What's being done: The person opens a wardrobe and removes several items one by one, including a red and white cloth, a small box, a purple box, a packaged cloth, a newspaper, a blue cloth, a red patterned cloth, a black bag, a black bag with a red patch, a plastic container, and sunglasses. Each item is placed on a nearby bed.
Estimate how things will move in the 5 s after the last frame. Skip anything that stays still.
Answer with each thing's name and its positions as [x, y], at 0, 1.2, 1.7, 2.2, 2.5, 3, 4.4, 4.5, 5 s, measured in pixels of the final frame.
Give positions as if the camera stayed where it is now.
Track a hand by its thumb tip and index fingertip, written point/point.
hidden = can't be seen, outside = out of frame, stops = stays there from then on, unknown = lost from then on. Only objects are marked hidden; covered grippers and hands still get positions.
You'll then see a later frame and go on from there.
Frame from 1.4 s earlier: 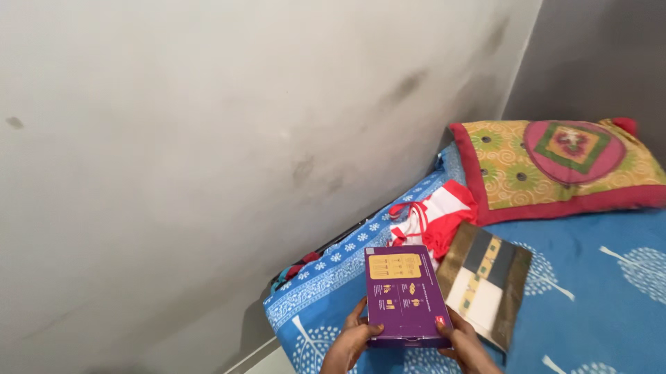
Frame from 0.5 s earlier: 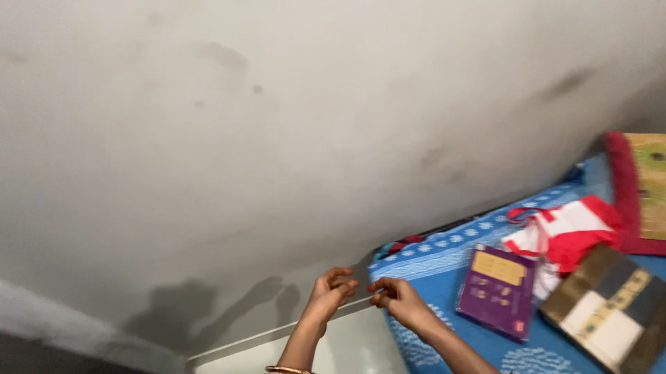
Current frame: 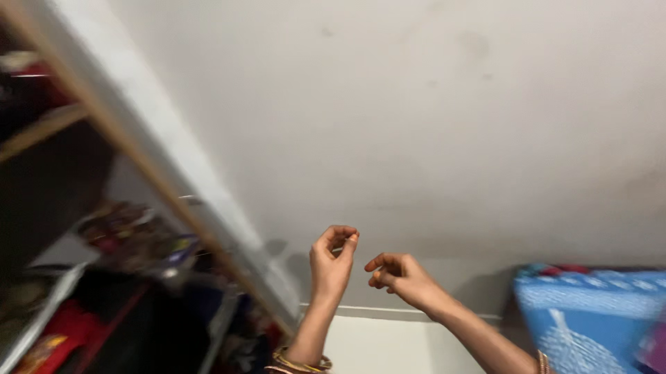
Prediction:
dark patterned cloth in clear plastic cover: hidden outside outside outside outside [118, 309] [373, 264] [393, 260] [529, 281]
left hand: [353, 237]/[355, 236] outside outside [53, 354]/[77, 347] [37, 366]/[77, 338] outside [331, 272]/[326, 270] [344, 267]/[335, 265] [438, 267]/[429, 263]
right hand: [376, 277]/[367, 275] [56, 370]/[53, 370] outside/[7, 362] [37, 332]/[44, 327] [46, 323]/[50, 313] [136, 300]/[134, 276] [412, 246]/[406, 205] [435, 244]/[429, 205] [593, 274]/[589, 245]

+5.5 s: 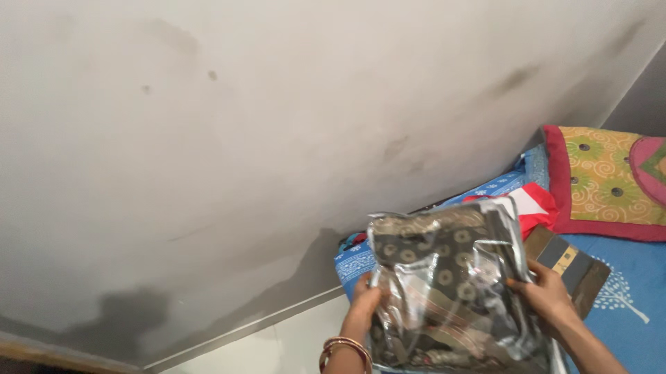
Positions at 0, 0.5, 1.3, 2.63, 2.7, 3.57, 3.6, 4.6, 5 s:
dark patterned cloth in clear plastic cover: [453, 291] [492, 291] hidden hidden hidden hidden hidden hidden hidden
left hand: [387, 294]/[376, 274] [333, 294]/[325, 280] outside outside outside outside outside outside outside
right hand: [514, 284]/[520, 265] [401, 266]/[398, 254] outside outside outside outside outside outside outside

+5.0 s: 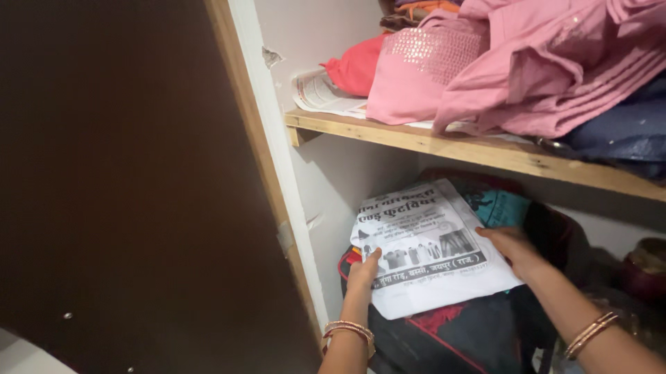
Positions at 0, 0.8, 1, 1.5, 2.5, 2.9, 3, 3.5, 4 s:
white printed paper packet: [429, 247] [412, 270] [400, 276] [385, 287] [366, 357] outside outside outside hidden
left hand: [379, 251]/[377, 263] [361, 255]/[359, 246] [356, 263]/[361, 254] [346, 262]/[355, 261] [335, 302]/[348, 292] [339, 348]/[357, 338] [339, 365]/[358, 355] outside outside
right hand: [479, 232]/[476, 240] [475, 264]/[471, 260] [467, 279]/[469, 279] [450, 307]/[470, 278] [443, 373]/[477, 333] outside outside outside unknown

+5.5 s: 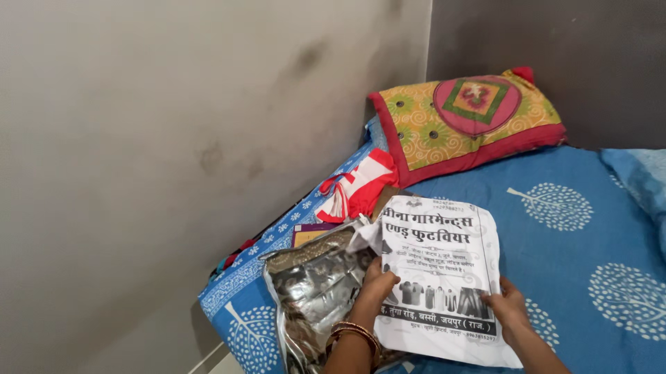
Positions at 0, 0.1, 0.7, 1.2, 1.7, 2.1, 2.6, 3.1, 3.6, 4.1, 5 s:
white printed paper packet: [439, 278] [437, 281] [431, 232] stops
left hand: [397, 279]/[388, 260] [396, 278]/[388, 258] [332, 319]/[333, 298] outside unknown
right hand: [483, 295]/[496, 280] [478, 297]/[494, 280] [375, 307]/[368, 297] outside unknown

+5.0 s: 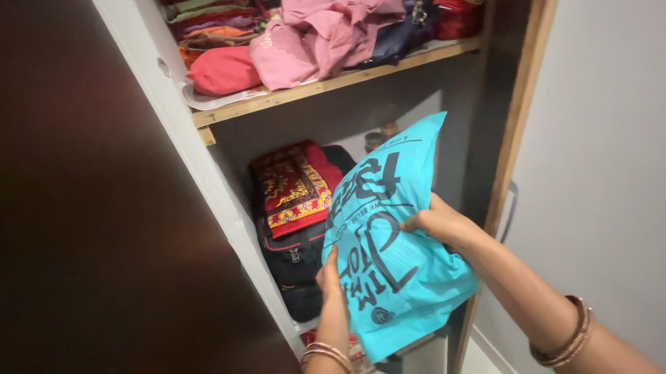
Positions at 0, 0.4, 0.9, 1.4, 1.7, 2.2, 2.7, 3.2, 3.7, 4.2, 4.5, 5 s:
turquoise bag with black lettering: [395, 237] [464, 284] outside outside hidden hidden hidden hidden hidden hidden hidden hidden
left hand: [335, 248]/[342, 255] [393, 268]/[398, 270] [516, 306]/[509, 310] outside outside unknown
right hand: [404, 227]/[399, 198] [479, 288]/[473, 248] outside outside unknown

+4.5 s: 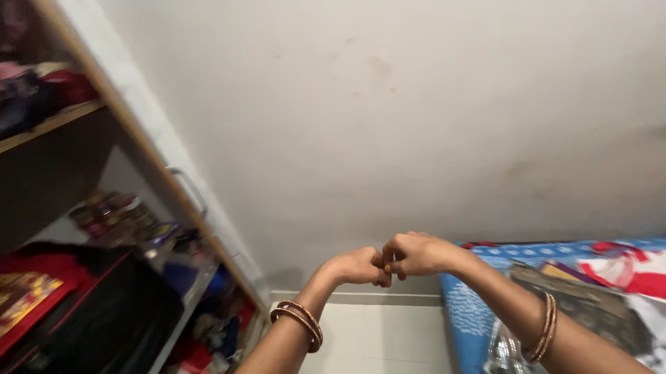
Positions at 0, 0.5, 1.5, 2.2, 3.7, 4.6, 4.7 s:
red patterned fringed cloth: [26, 296] [26, 296] [26, 296] outside [21, 317] [123, 290] [145, 282]
left hand: [385, 281]/[385, 285] [250, 287]/[255, 290] [66, 327]/[73, 323] outside outside [24, 311]/outside [48, 301]/[17, 294]
right hand: [390, 269]/[389, 269] [245, 274]/[247, 274] [73, 307]/[71, 299] [28, 315]/[37, 300] [45, 283]/[37, 277] [140, 253]/[139, 234] [161, 247]/[161, 227]

